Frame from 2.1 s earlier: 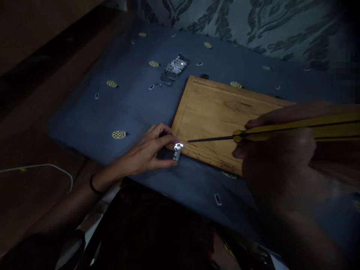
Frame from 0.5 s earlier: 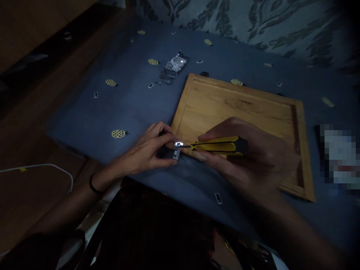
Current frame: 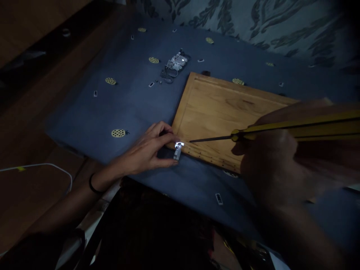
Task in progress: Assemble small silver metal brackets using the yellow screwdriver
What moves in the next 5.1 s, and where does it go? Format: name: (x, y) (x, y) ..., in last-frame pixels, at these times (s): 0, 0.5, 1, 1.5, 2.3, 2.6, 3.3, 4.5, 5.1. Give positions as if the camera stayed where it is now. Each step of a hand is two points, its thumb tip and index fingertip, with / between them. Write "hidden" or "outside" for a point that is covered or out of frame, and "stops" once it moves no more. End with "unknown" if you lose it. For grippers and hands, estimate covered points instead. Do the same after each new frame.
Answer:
yellow and black screwdriver: (276, 132) (232, 134) (224, 138) (231, 135) (229, 135) (227, 138) (228, 140) hidden (230, 133)
right hand: (204, 154)/(216, 139) (201, 132)/(214, 139) (191, 141)/(207, 136) (198, 136)/(219, 139) (199, 135)/(217, 140) (198, 140)/(212, 143) (198, 142)/(210, 141) unknown

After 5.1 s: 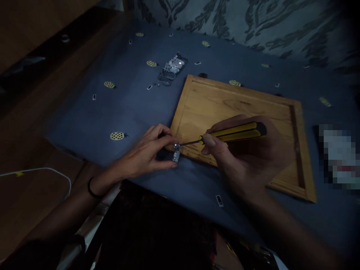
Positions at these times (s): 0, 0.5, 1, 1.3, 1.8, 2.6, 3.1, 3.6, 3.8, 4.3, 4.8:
yellow and black screwdriver: (225, 135) (220, 137) (220, 137) (232, 138) (228, 138) (219, 146) (219, 142) (245, 133) (233, 134) (225, 136) (225, 135)
right hand: (195, 134)/(212, 137) (193, 145)/(200, 139) (190, 143)/(209, 145) (196, 139)/(214, 143) (192, 144)/(212, 148) (191, 149)/(199, 145) (188, 148)/(199, 144) (202, 134)/(218, 137) (198, 136)/(217, 140) (190, 141)/(208, 143) (190, 139)/(207, 132)

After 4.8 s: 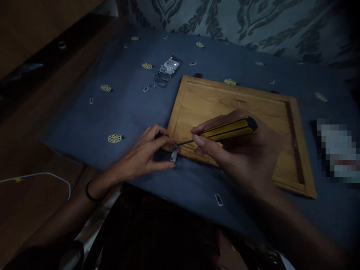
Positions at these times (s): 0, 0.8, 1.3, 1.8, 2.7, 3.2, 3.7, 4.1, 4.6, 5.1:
yellow and black screwdriver: (218, 133) (220, 131) (218, 133) (213, 128) (210, 137) (223, 135) (216, 135) (215, 133) (213, 134) (212, 134)
right hand: (185, 139)/(201, 131) (197, 132)/(198, 135) (193, 135)/(196, 141) (181, 138)/(191, 126) (180, 146)/(196, 146) (191, 137)/(201, 143) (185, 143)/(197, 144) (181, 143)/(195, 131) (185, 146)/(194, 145) (177, 143)/(198, 144)

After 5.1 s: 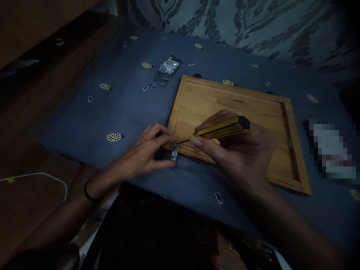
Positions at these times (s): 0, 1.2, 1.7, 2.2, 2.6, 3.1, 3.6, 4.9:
yellow and black screwdriver: (215, 131) (222, 132) (223, 134) (218, 135) (214, 133) (217, 136) (212, 140) (221, 134)
right hand: (179, 140)/(200, 142) (187, 138)/(200, 137) (187, 141)/(199, 148) (185, 140)/(198, 147) (187, 141)/(190, 134) (196, 146)/(197, 146) (181, 146)/(193, 148) (191, 136)/(200, 139)

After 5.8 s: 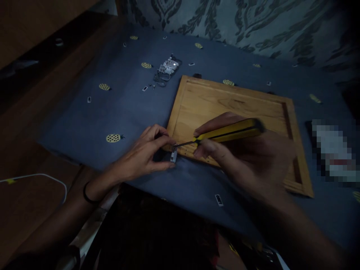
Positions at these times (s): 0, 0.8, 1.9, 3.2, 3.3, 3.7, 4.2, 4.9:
yellow and black screwdriver: (222, 134) (220, 134) (209, 123) (244, 121) (234, 125) (221, 129) (218, 130) (223, 130)
right hand: (197, 138)/(199, 135) (193, 137)/(197, 135) (182, 133)/(192, 123) (210, 120)/(220, 121) (202, 125)/(214, 125) (189, 135)/(204, 133) (189, 136)/(200, 133) (198, 131)/(202, 130)

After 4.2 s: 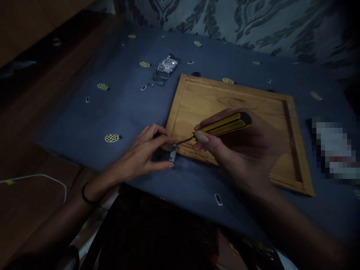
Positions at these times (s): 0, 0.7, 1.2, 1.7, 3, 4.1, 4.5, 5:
yellow and black screwdriver: (215, 129) (221, 129) (221, 130) (217, 132) (225, 129) (218, 130) (212, 134) (211, 135)
right hand: (187, 136)/(198, 132) (196, 131)/(200, 129) (195, 132)/(200, 130) (184, 143)/(196, 135) (191, 133)/(208, 132) (186, 139)/(198, 127) (188, 144)/(190, 139) (177, 144)/(206, 145)

